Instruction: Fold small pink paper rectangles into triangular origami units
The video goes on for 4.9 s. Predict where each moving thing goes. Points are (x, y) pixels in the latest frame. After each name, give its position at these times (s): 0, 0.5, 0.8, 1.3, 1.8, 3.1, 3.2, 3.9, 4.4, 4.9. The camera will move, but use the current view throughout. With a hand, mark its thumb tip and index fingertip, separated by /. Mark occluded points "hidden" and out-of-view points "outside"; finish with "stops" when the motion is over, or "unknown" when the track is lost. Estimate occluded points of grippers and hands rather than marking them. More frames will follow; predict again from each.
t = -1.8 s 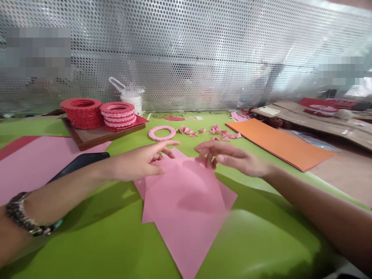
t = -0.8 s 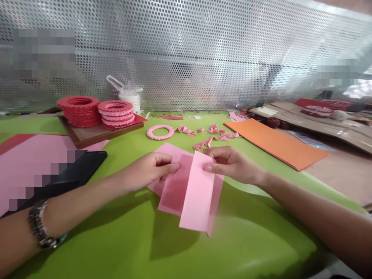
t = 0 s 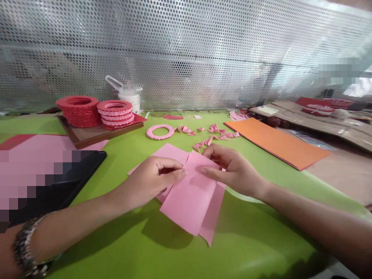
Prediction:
small pink paper sheet: (191, 194) (191, 186) (195, 175) (198, 177) (195, 177) (191, 198) (191, 198) (186, 184) (175, 165) (182, 171)
left hand: (188, 173)/(177, 186) (184, 166)/(169, 185) (185, 164)/(176, 180) (186, 167)/(178, 181) (183, 164)/(176, 177) (192, 184)/(197, 190) (192, 184)/(203, 186) (186, 173)/(196, 175) (180, 161)/(178, 180) unknown
right hand: (199, 169)/(205, 168) (204, 155)/(203, 161) (201, 157)/(211, 175) (202, 157)/(208, 174) (212, 146)/(219, 172) (199, 178)/(211, 204) (197, 179)/(210, 204) (197, 181)/(216, 206) (197, 176)/(211, 201) (205, 166)/(210, 179)

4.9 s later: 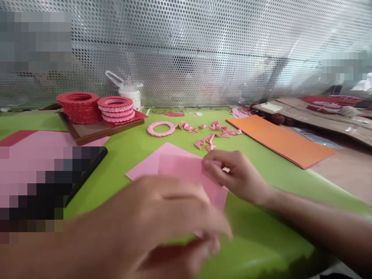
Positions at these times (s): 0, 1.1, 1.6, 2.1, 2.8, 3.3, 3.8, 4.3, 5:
small pink paper sheet: (183, 168) (187, 178) (203, 188) (197, 173) (199, 160) (197, 155) (195, 159) (196, 167) (201, 168)
right hand: (207, 163)/(212, 177) (208, 164)/(213, 179) (206, 185)/(208, 191) (213, 168)/(207, 171) (214, 146)/(215, 157) (198, 186)/(201, 131) (197, 193)/(194, 140) (205, 187)/(191, 151) (218, 141)/(221, 121)

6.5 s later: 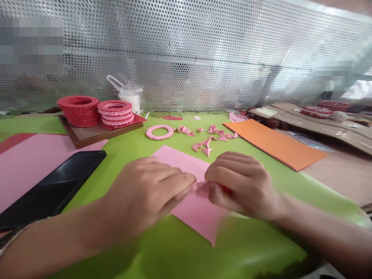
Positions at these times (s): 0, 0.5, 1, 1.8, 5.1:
small pink paper sheet: (199, 188) (186, 176) (196, 166) (191, 182) (182, 146)
left hand: (189, 183)/(184, 191) (171, 156)/(150, 171) (180, 164)/(164, 178) (174, 155)/(177, 152) (162, 139)/(143, 154)
right hand: (214, 174)/(212, 188) (223, 143)/(218, 144) (208, 151)/(212, 156) (211, 154)/(223, 174) (203, 146)/(215, 163)

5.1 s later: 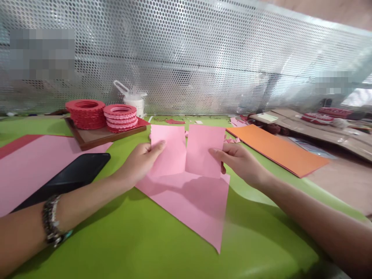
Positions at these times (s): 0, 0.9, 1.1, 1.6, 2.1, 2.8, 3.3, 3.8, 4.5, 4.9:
small pink paper sheet: (187, 150) (200, 160) (200, 166) (194, 177) (197, 186) (197, 185) (198, 185) (200, 188) (199, 192) (195, 183)
left hand: (167, 143)/(149, 157) (187, 172)/(183, 188) (187, 173)/(179, 193) (187, 178)/(180, 191) (190, 182)/(182, 196) (188, 180)/(182, 198) (189, 182)/(183, 198) (190, 182)/(185, 203) (191, 184)/(185, 205) (194, 181)/(186, 200)
right hand: (208, 151)/(220, 168) (202, 163)/(203, 172) (211, 162)/(200, 148) (209, 178)/(189, 175) (195, 176)/(197, 186) (197, 168)/(207, 190) (199, 164)/(211, 188) (200, 165)/(210, 186) (195, 173)/(217, 187) (196, 168)/(206, 192)

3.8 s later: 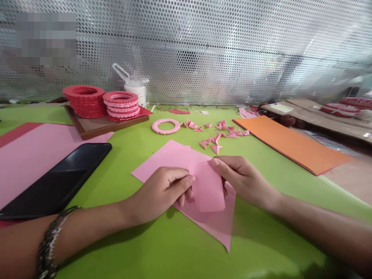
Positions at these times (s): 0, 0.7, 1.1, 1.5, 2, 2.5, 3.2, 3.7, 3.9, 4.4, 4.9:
small pink paper sheet: (207, 186) (205, 189) (201, 180) (199, 175) (195, 186) (196, 187) (220, 181) (221, 177) (206, 193) (199, 193) (198, 185)
left hand: (195, 178)/(190, 201) (196, 181)/(190, 203) (200, 178)/(191, 197) (199, 171)/(191, 193) (202, 186)/(197, 189) (162, 187)/(165, 180) (42, 199)/(43, 161) (58, 171)/(59, 142) (164, 191)/(163, 174) (191, 193)/(185, 205) (197, 190)/(188, 191)
right hand: (208, 160)/(219, 184) (202, 169)/(226, 186) (204, 165)/(214, 190) (199, 165)/(212, 188) (197, 196)/(210, 204) (209, 186)/(223, 196) (230, 177)/(228, 188) (231, 174)/(232, 187) (212, 193)/(233, 200) (202, 193)/(214, 207) (207, 181)/(211, 194)

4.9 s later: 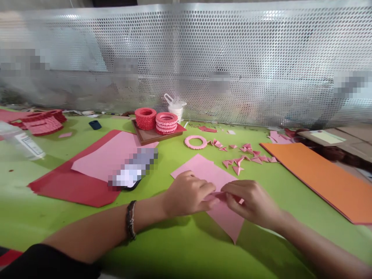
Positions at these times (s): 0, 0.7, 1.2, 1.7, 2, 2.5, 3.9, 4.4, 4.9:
small pink paper sheet: (217, 195) (218, 201) (214, 189) (214, 195) (226, 185) (225, 191) (221, 193) (223, 186) (222, 189)
left hand: (216, 197)/(209, 197) (215, 198)/(208, 205) (210, 187)/(205, 194) (202, 189)/(197, 198) (185, 161)/(184, 168) (124, 181)/(132, 174) (218, 197)/(209, 201) (212, 191)/(205, 199) (216, 189)/(205, 197)
right hand: (224, 193)/(226, 204) (226, 194)/(229, 206) (221, 189)/(218, 189) (220, 193)/(221, 200) (230, 180)/(229, 186) (230, 184)/(227, 191) (222, 192)/(221, 200) (245, 169)/(242, 175) (232, 178)/(228, 183)

